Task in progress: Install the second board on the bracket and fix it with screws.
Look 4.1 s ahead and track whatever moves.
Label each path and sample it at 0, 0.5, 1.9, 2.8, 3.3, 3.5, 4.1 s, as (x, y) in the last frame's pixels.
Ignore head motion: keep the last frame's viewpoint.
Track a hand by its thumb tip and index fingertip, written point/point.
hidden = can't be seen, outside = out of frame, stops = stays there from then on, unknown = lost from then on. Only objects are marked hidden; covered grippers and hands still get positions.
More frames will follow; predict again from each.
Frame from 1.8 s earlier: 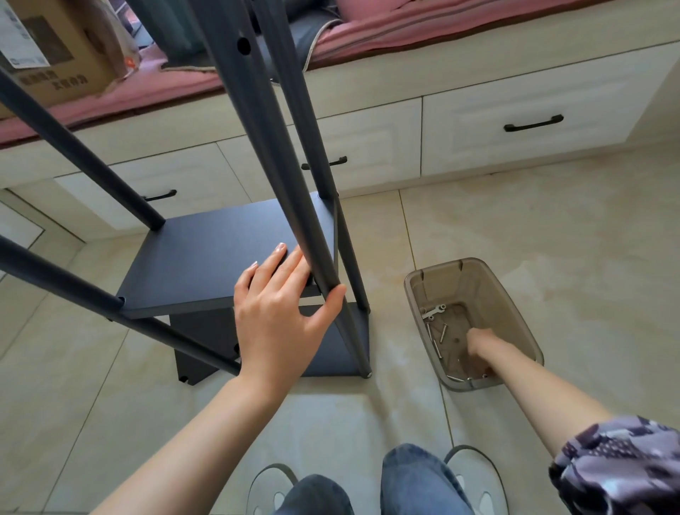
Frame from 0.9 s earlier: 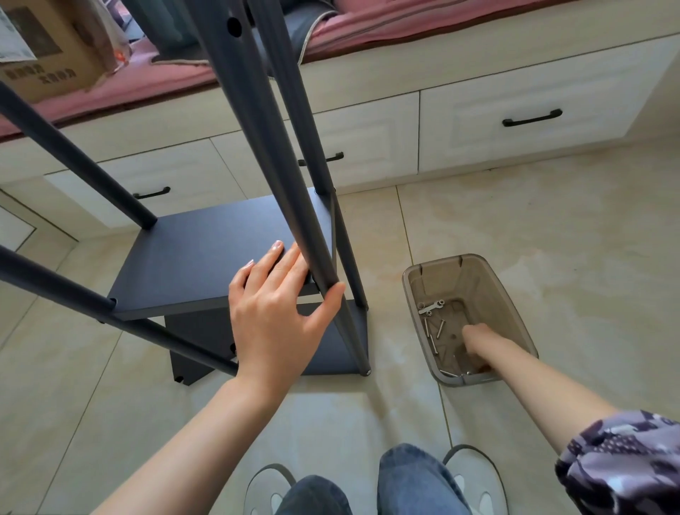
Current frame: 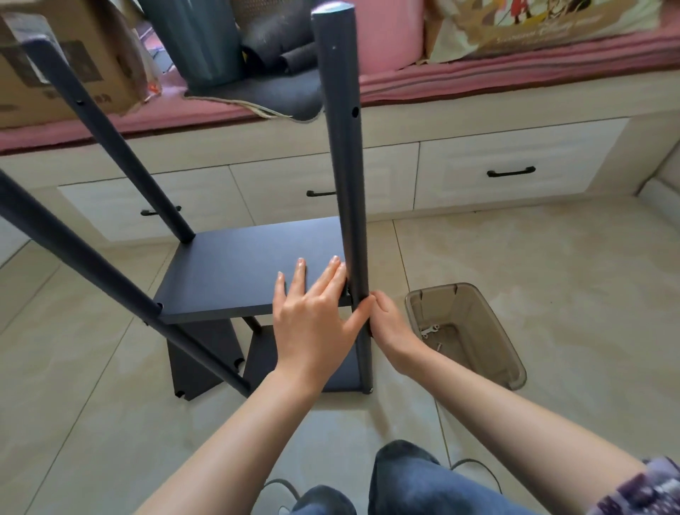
dark four-pole shelf rack: (255, 268) (203, 279) (60, 348) (113, 377) (113, 382) (117, 378) (115, 372)
left hand: (369, 297)/(342, 266) (322, 282)/(302, 255) (31, 373)/(63, 347) (94, 417)/(117, 396) (92, 427)/(115, 407) (94, 424)/(123, 409) (92, 421)/(121, 402)
right hand: (363, 293)/(350, 301) (337, 278)/(329, 292) (110, 307)/(109, 323) (146, 355)/(143, 369) (134, 384)/(136, 394) (146, 388)/(138, 398) (124, 400)/(124, 407)

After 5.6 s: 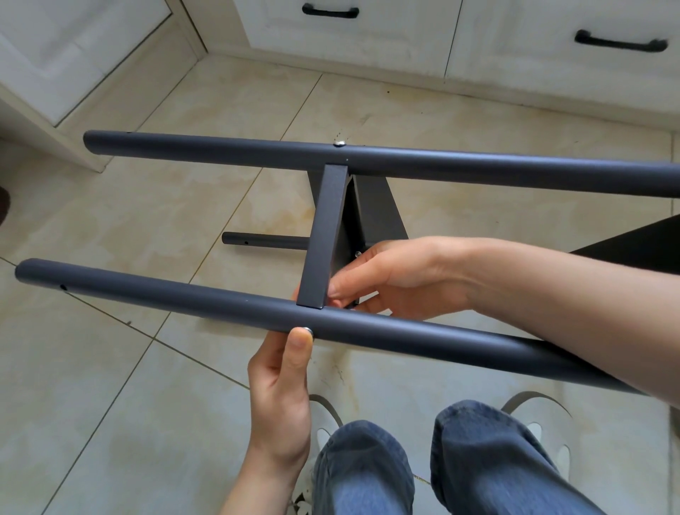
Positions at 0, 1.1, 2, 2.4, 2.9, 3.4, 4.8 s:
right hand: (320, 295)/(321, 308) (319, 293)/(330, 312) (319, 295)/(326, 315) (316, 294)/(328, 314) (321, 292)/(334, 306) (315, 290)/(342, 311) (322, 296)/(335, 313)

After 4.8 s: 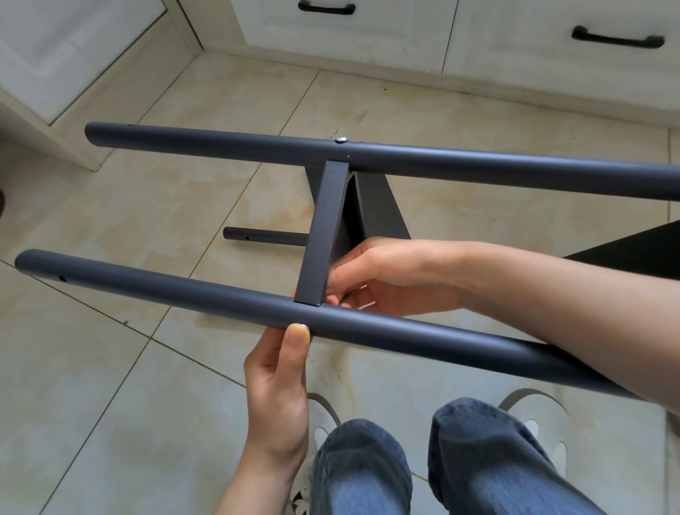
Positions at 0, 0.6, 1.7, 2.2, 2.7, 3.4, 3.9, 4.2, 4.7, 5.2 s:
dark four-pole shelf rack: (325, 241) (325, 241) (326, 241) (325, 241) (326, 241) (327, 257) (331, 254) (333, 250) (329, 224) (486, 56)
left hand: (304, 314)/(320, 292) (304, 316)/(322, 293) (303, 316)/(318, 292) (304, 315)/(320, 291) (304, 319)/(322, 293) (306, 311)/(310, 310) (319, 287)/(312, 290) (314, 294)/(308, 281) (307, 274)/(296, 256) (502, 107)/(476, 62)
right hand: (318, 295)/(331, 312) (320, 295)/(330, 312) (322, 295)/(334, 311) (319, 295)/(332, 314) (319, 294)/(330, 316) (359, 282)/(343, 294) (423, 140)/(411, 121) (414, 153)/(411, 153) (431, 120)/(421, 121) outside

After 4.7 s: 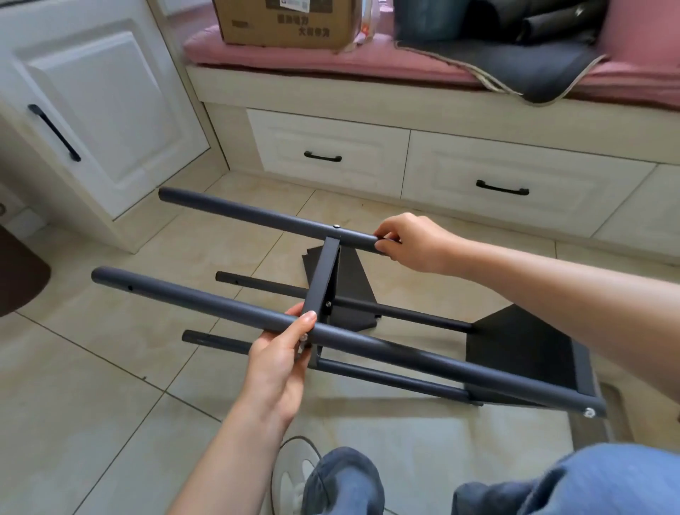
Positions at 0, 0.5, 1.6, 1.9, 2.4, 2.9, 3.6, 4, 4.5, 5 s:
dark four-pole shelf rack: (324, 292) (361, 235) (472, 207) (481, 224) (467, 221) (457, 245) (472, 247) (453, 249) (457, 251) (493, 262)
left hand: (312, 318)/(306, 309) (389, 249)/(381, 232) (523, 234)/(529, 212) (507, 289)/(521, 249) (460, 271)/(462, 253) (445, 297)/(438, 251) (609, 331)/(473, 226) (609, 344)/(470, 238) (482, 312)/(449, 266) (460, 290)/(467, 244)
right hand: (377, 241)/(374, 240) (475, 214)/(469, 193) (602, 279)/(610, 257) (590, 333)/(595, 315) (546, 347)/(550, 326) (521, 391)/(538, 369) (599, 276)/(593, 290) (569, 261)/(559, 269) (533, 298)/(532, 294) (556, 316)/(546, 315)

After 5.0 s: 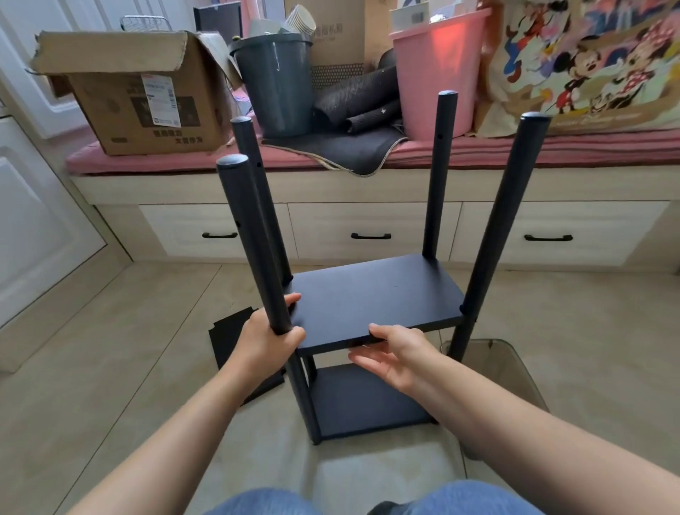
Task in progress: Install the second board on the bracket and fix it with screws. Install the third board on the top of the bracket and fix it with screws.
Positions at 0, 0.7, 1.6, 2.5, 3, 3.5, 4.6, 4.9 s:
black notched shelf board: (236, 345) (236, 345) (236, 345) (236, 345) (236, 345) (231, 354) (205, 376) (171, 383)
left hand: (296, 331)/(299, 293) (296, 319)/(282, 285) (296, 322)/(287, 302) (183, 423)/(190, 408) (220, 405)/(219, 398) (242, 410)/(230, 400) (193, 405)/(198, 407) (155, 412)/(174, 407)
right hand: (367, 334)/(363, 334) (438, 283)/(453, 275) (435, 311)/(446, 325) (258, 412)/(273, 412) (257, 403)/(280, 388) (270, 390)/(280, 382) (231, 396)/(238, 398) (208, 398)/(215, 395)

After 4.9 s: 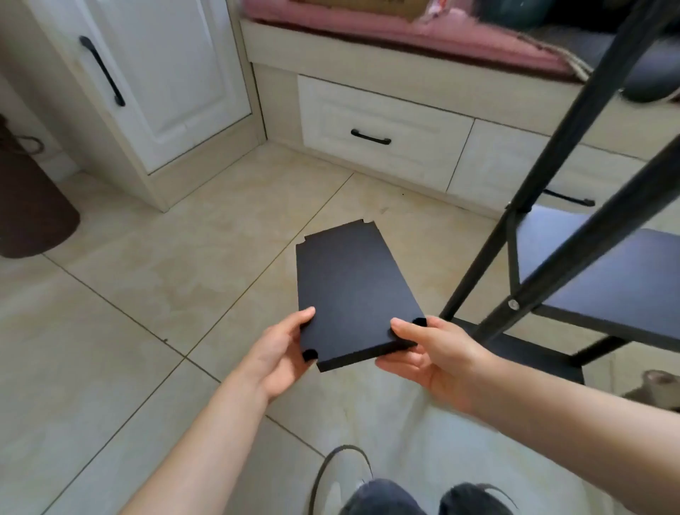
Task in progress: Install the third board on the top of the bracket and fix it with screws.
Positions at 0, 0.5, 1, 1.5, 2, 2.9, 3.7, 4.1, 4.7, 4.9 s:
black notched shelf board: (354, 294) (384, 240) hidden hidden outside outside outside outside outside outside
left hand: (317, 313)/(329, 314) (304, 246)/(320, 241) unknown
right hand: (387, 328)/(388, 325) (541, 287)/(529, 304) unknown

